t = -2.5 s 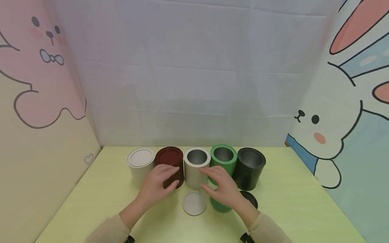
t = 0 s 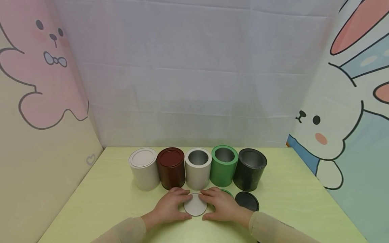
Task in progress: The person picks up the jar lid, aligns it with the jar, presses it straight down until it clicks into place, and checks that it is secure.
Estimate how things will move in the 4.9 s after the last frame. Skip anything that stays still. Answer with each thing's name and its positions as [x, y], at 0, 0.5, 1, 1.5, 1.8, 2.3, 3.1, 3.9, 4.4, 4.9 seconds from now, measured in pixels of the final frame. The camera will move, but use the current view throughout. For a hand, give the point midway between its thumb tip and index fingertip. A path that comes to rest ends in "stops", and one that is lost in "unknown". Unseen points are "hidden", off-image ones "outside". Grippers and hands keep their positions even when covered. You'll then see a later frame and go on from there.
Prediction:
white jar lid: [195, 205] [195, 206] [195, 204] [197, 200] [199, 198] [199, 194] [200, 181] [200, 164] [199, 156] [198, 154]
left hand: [191, 206] [189, 207] [189, 205] [190, 201] [192, 199] [192, 196] [193, 183] [193, 166] [191, 157] [191, 155]
right hand: [200, 207] [199, 206] [200, 205] [202, 201] [203, 199] [204, 196] [206, 181] [205, 166] [204, 158] [203, 155]

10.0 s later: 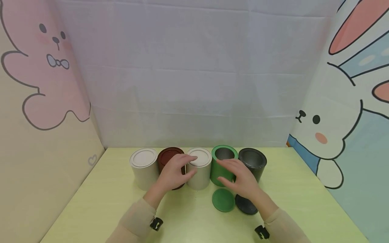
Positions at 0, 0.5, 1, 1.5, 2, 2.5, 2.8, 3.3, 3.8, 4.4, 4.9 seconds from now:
green jar lid: [223, 200] [223, 200] [223, 200] [223, 200] [223, 200] [224, 200] [224, 200] [224, 202] [224, 201] [226, 195] [228, 186]
left hand: [195, 165] [203, 177] [212, 190] [213, 196] [217, 200] [219, 202] [219, 203] [218, 204] [217, 202] [218, 196] [220, 188]
right hand: [216, 170] [223, 180] [228, 189] [229, 196] [227, 199] [227, 200] [227, 201] [227, 204] [227, 203] [230, 197] [232, 186]

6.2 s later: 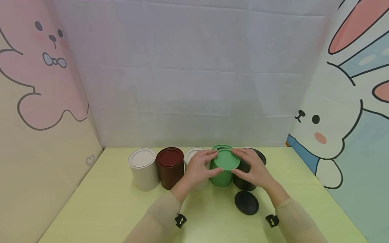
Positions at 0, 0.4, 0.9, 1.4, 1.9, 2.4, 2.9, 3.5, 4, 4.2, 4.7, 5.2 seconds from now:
green jar lid: [227, 159] [225, 154] [224, 151] [224, 152] stops
left hand: [219, 161] [219, 155] [217, 151] [218, 151] [218, 152] [218, 153] [219, 156] stops
right hand: [231, 161] [230, 156] [229, 152] [228, 153] [229, 154] stops

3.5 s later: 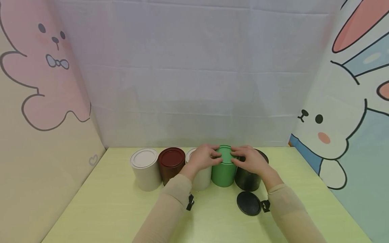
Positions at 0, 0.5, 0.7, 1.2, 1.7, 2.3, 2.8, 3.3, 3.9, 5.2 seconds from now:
left hand: [221, 157] [221, 158] [221, 158] [221, 158] [221, 158] [221, 156] [224, 158] [232, 170] [239, 186] [242, 202]
right hand: [231, 157] [231, 157] [231, 157] [231, 157] [231, 157] [231, 156] [237, 162] [241, 170] [251, 184] [253, 204]

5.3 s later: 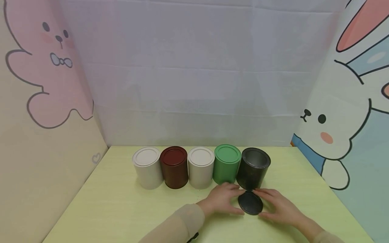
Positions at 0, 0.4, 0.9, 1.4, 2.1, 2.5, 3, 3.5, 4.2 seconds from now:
black jar lid: [250, 202] [251, 203] [250, 203] [250, 204] [250, 202] [252, 202] [255, 196] [257, 185] [256, 172]
left hand: [243, 202] [244, 204] [243, 205] [242, 205] [242, 204] [244, 203] [247, 195] [247, 185] [248, 172]
right hand: [255, 203] [254, 205] [253, 206] [253, 206] [253, 207] [256, 207] [260, 201] [261, 189] [262, 175]

